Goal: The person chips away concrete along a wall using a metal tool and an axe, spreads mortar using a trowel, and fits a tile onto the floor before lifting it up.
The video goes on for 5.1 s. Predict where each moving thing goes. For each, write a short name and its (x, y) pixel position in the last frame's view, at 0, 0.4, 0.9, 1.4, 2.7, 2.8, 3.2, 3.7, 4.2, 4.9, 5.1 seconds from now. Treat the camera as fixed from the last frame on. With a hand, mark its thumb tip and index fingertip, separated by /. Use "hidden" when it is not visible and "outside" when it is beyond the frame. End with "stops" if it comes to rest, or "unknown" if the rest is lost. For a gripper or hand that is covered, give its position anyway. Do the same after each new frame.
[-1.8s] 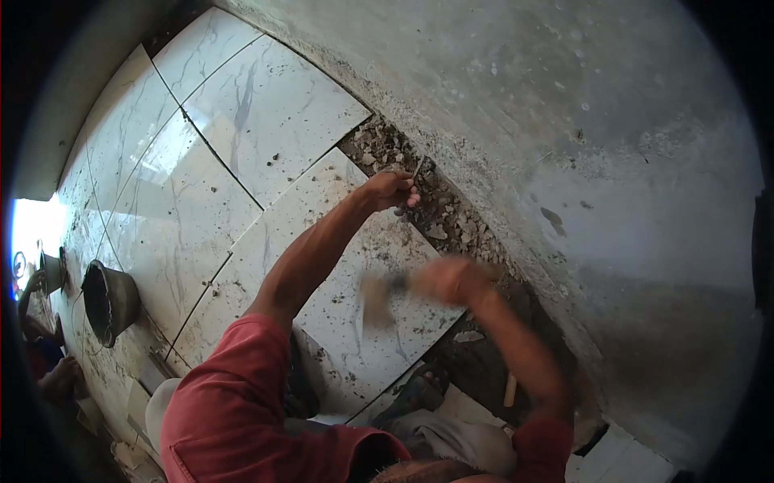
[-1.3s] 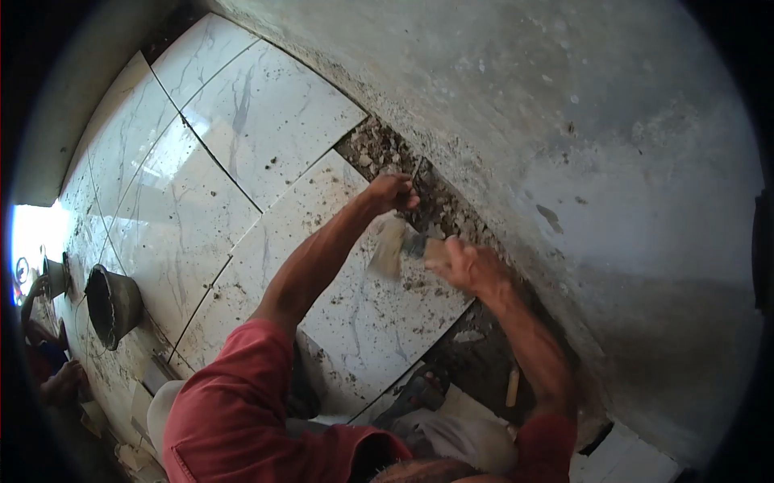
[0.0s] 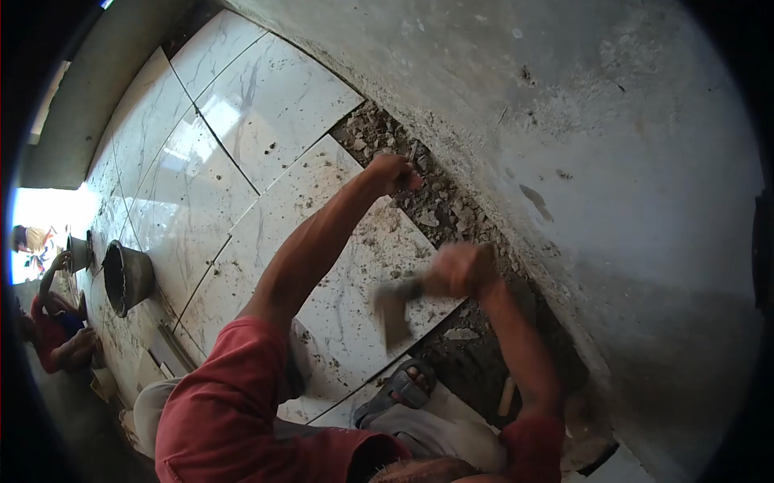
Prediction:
axe with wooden handle: (414, 290) (434, 225) (432, 293) (383, 283) (404, 314) (401, 310) (403, 307) (434, 247) (406, 283) (423, 261) (426, 248)
right hand: (428, 276)/(439, 253) (433, 253)/(452, 239) (426, 311)/(436, 300) (395, 302)/(412, 272) (418, 320)/(428, 285) (417, 315)/(429, 281) (421, 304)/(433, 274) (434, 280)/(448, 266) (420, 293)/(442, 279) (438, 265)/(459, 257) (433, 258)/(454, 249)

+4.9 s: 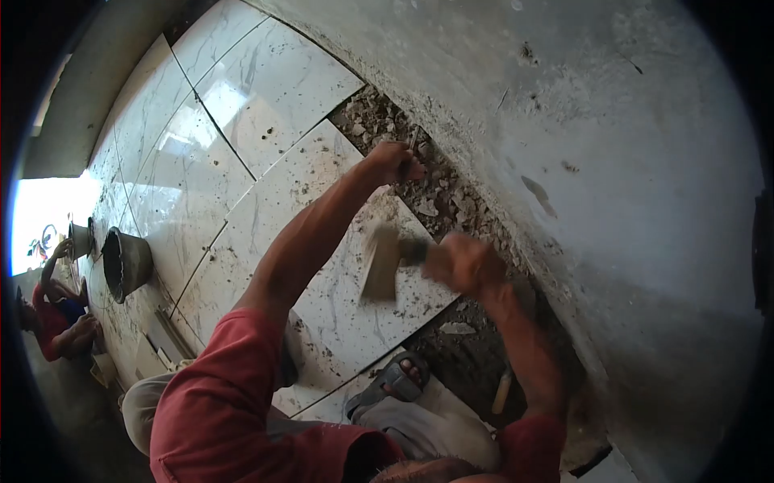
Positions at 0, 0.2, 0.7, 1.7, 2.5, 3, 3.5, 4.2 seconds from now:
axe with wooden handle: (417, 252) (422, 239) (414, 251) (433, 225) (416, 271) (438, 212) (458, 203) (446, 285)
left hand: (411, 151)/(416, 152) (413, 145)/(417, 149) (415, 145)/(419, 152) (416, 144)/(420, 151) (415, 146)/(420, 149) (413, 143)/(417, 146) (399, 137)/(401, 144) (406, 145)/(409, 152)
right hand: (433, 258)/(456, 250) (428, 250)/(452, 241) (424, 267)/(444, 247) (436, 246)/(457, 243) (424, 280)/(443, 252) (433, 245)/(452, 233) (454, 229)/(470, 218) (430, 304)/(433, 290)

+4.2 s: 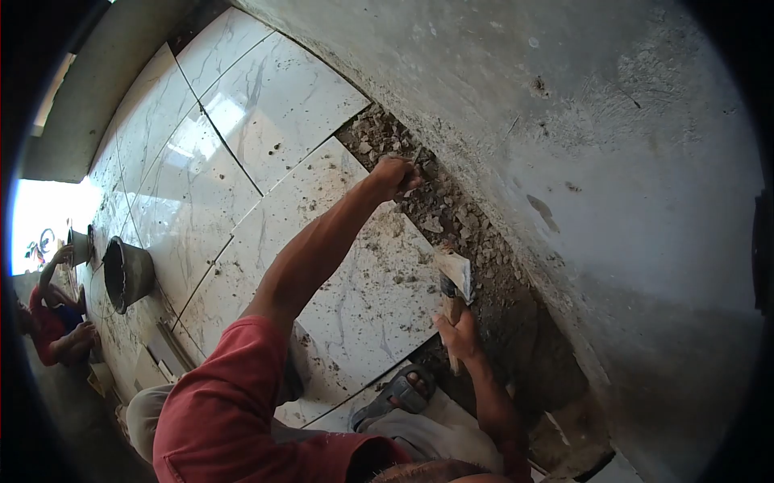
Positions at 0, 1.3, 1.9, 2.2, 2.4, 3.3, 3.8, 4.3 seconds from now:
axe with wooden handle: (452, 298) (438, 218) (426, 252) (422, 287) (413, 260) (445, 221) (428, 267) (450, 304)
left hand: (412, 164)/(415, 171) (418, 164)/(420, 168) (418, 154)/(422, 162) (419, 159)/(421, 163) (424, 164)/(424, 168) (425, 157)/(427, 160) (421, 158)/(423, 164) (401, 164)/(398, 165)
right hand: (437, 317)/(440, 304) (445, 232)/(453, 229) (433, 264)/(435, 259) (432, 264)/(439, 260) (440, 264)/(445, 256) (456, 247)/(465, 242) (450, 251)/(456, 247) (448, 318)/(455, 309)

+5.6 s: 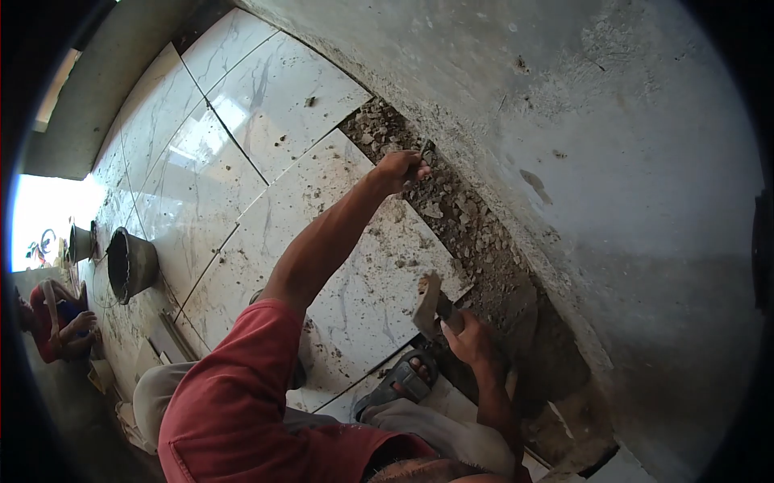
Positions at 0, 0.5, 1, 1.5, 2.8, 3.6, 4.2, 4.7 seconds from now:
axe with wooden handle: (449, 314) (358, 302) (350, 275) (352, 243) (352, 210) (341, 235) (410, 194) (344, 251)
right hand: (446, 325)/(458, 318) (389, 279)/(392, 278) (383, 265)/(382, 262) (390, 240)/(392, 236) (387, 221)/(389, 219) (379, 224)/(383, 227) (430, 216)/(436, 213) (379, 240)/(379, 236)

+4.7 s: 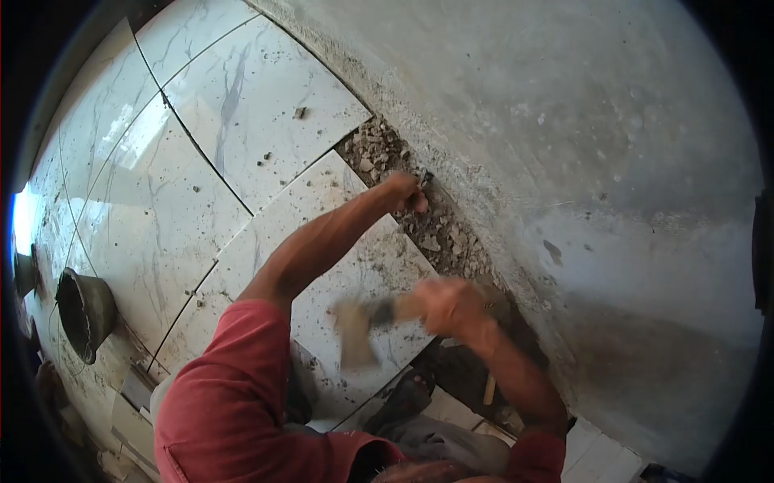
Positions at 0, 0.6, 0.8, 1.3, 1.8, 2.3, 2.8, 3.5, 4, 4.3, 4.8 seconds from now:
axe with wooden handle: (389, 312) (431, 251) (400, 339) (431, 254) (380, 350) (443, 245) (408, 273) (392, 316) (447, 357) (442, 357) (473, 386)
thin metal chisel: (422, 184) (423, 183) (423, 183) (423, 183) (423, 183) (424, 183) (424, 183) (430, 184) (401, 189) (430, 189) (407, 170)
left hand: (419, 182)/(423, 188) (418, 170)/(422, 177) (420, 181)/(422, 188) (420, 178)/(422, 185) (421, 186)/(424, 189) (422, 189)/(424, 192) (420, 186)/(423, 189) (433, 185)/(437, 185) (400, 188)/(400, 193) (426, 197)/(432, 196) (394, 180)/(388, 179)
right hand: (425, 300)/(425, 296) (460, 272)/(460, 265) (418, 306)/(415, 296) (458, 273)/(465, 264) (420, 307)/(420, 298) (467, 259)/(469, 260) (446, 285)/(448, 276) (427, 324)/(429, 313) (456, 383)/(466, 368) (453, 377)/(463, 364) (476, 404)/(484, 396)

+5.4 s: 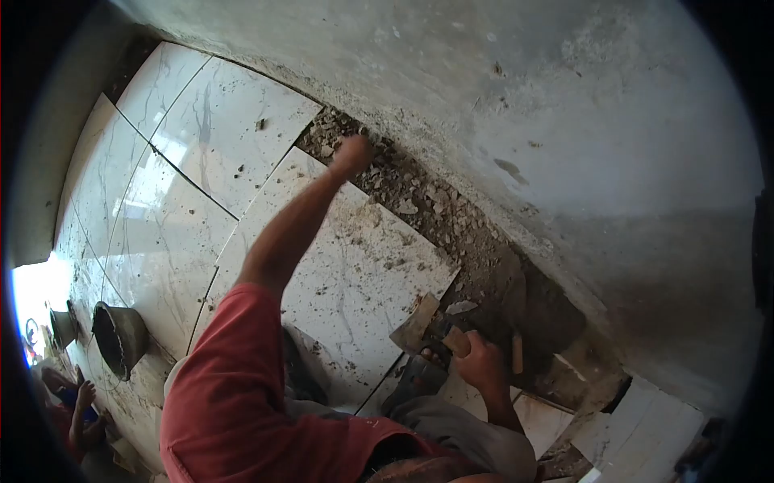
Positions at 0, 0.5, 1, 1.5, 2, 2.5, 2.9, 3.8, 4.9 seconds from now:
axe with wooden handle: (446, 333) (438, 328) (446, 334) (448, 333) (437, 328) (445, 333) (443, 329) (448, 327) (430, 214)
thin metal chisel: (366, 136) (387, 157) (366, 135) (387, 165) (359, 144) (370, 149) (368, 150) (388, 157) (399, 158)
left hand: (368, 162)/(361, 165) (378, 161)/(381, 159) (369, 150)/(370, 152) (382, 173)/(398, 170) (352, 152)/(362, 148) (368, 160)/(373, 157) (375, 161)/(383, 158) (382, 158)/(385, 165) (405, 158)/(407, 161)
right hand: (458, 354)/(466, 341) (453, 348)/(461, 335) (460, 353)/(468, 341) (461, 351)/(469, 337) (451, 346)/(457, 331) (456, 352)/(464, 338) (455, 349)/(463, 334) (450, 340)/(459, 324) (446, 224)/(452, 216)

